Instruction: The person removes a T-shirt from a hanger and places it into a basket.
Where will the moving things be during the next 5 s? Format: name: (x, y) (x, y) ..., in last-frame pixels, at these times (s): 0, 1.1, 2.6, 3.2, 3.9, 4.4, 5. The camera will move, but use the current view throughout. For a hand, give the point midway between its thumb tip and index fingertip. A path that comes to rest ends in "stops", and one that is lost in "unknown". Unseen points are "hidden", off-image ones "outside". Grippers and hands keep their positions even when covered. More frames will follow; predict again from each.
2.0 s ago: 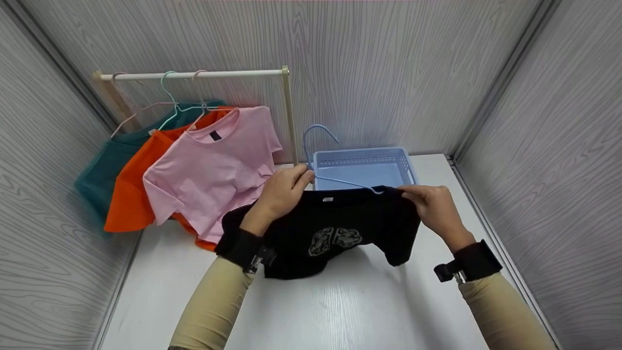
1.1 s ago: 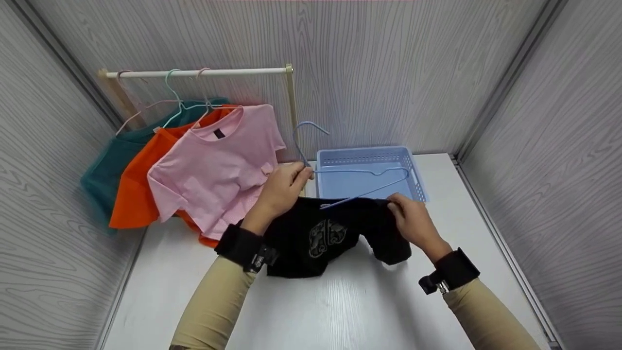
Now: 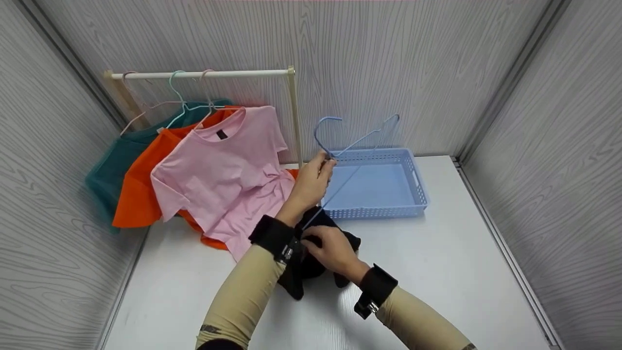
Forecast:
black T-shirt: (314, 259) (310, 264) (315, 259) (310, 261) (315, 267) (340, 267) (365, 193)
blue wire hanger: (342, 166) (285, 161) (279, 127) (284, 118) stops
left hand: (330, 158) (274, 149) (272, 130) (247, 206) (279, 233) stops
right hand: (298, 235) (336, 255) (369, 257) (327, 240) (319, 265) (346, 253) (375, 172)

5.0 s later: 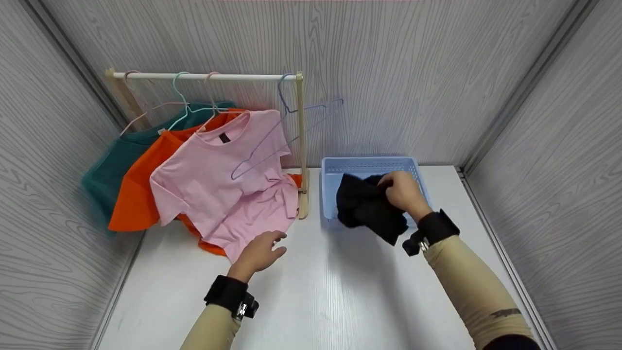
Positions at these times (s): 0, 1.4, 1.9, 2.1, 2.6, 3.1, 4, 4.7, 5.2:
black T-shirt: (370, 204) (359, 194) stops
pink T-shirt: (230, 180) (230, 180) (230, 180) (230, 180) (234, 185) (237, 182) (245, 180) (226, 216) (225, 231)
pink wire hanger: (216, 112) (216, 112) (216, 112) (216, 112) (217, 113) (219, 113) (226, 109) (194, 169) (212, 204)
left hand: (281, 239) (287, 234) (277, 202) (253, 179) (196, 145) (191, 153) (208, 134) (165, 191) (176, 208)
right hand: (381, 183) (352, 217) (364, 227) (368, 232) (376, 243) (374, 248) (367, 255) (359, 258) (355, 252)

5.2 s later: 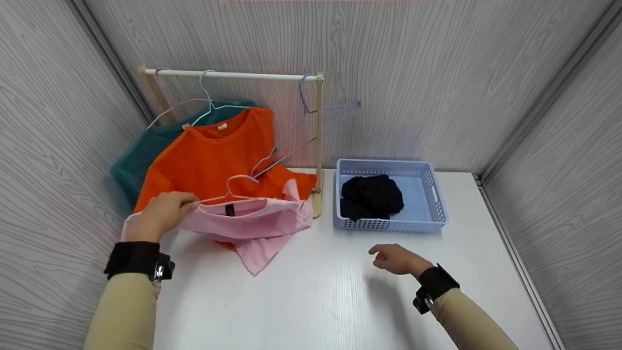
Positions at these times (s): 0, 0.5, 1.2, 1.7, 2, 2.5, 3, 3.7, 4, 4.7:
pink T-shirt: (243, 222) (286, 223) (333, 233) (336, 235) (337, 235) (338, 236) (332, 241) (319, 262) (315, 262) (315, 259)
pink wire hanger: (230, 197) (293, 190) (345, 179) (337, 191) (327, 194) (321, 198) (337, 190) (339, 176) (291, 180) (213, 188)
left hand: (197, 199) (258, 188) (318, 185) (329, 188) (317, 192) (314, 197) (327, 187) (329, 168) (286, 171) (211, 178)
right hand: (367, 252) (355, 207) (387, 194) (394, 203) (404, 205) (408, 209) (373, 209) (339, 231) (351, 236) (374, 236)

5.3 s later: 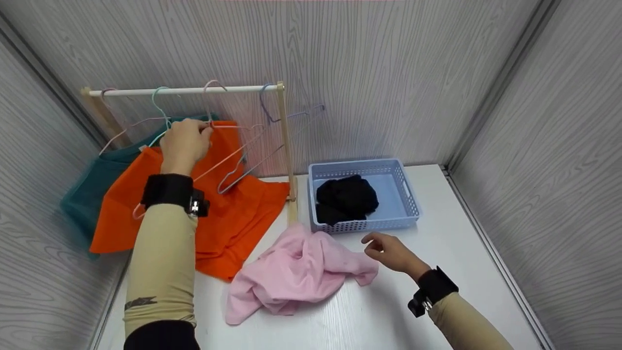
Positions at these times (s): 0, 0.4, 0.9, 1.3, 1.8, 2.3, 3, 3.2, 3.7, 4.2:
pink T-shirt: (296, 271) (296, 271) (296, 271) (296, 271) (293, 272) (298, 276) (313, 279) (324, 258) (353, 183) (373, 184)
pink wire hanger: (209, 144) (239, 137) (245, 140) (250, 137) (257, 134) stops
left hand: (206, 124) (233, 116) (234, 126) (234, 156) (258, 223) (258, 239) (260, 239) (260, 238) (261, 239) (259, 246)
right hand: (360, 242) (361, 247) (355, 251) (341, 248) (290, 256) (295, 279) (326, 254) (331, 231) (367, 160) (384, 168)

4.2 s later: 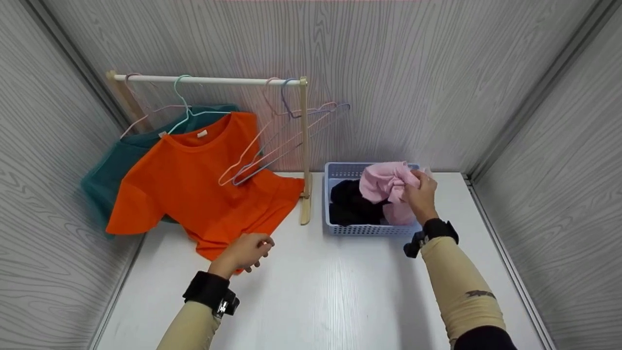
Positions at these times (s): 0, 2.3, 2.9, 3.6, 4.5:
pink T-shirt: (391, 190) (404, 202) stops
orange T-shirt: (204, 183) (209, 191) (222, 190) (193, 225) (244, 261)
mint green wire hanger: (190, 115) (189, 115) (206, 112) (165, 155) (273, 211)
left hand: (269, 243) (152, 151) (179, 140) (125, 183) (223, 214)
right hand: (404, 174) (374, 262) (370, 266) (365, 272) (349, 225)

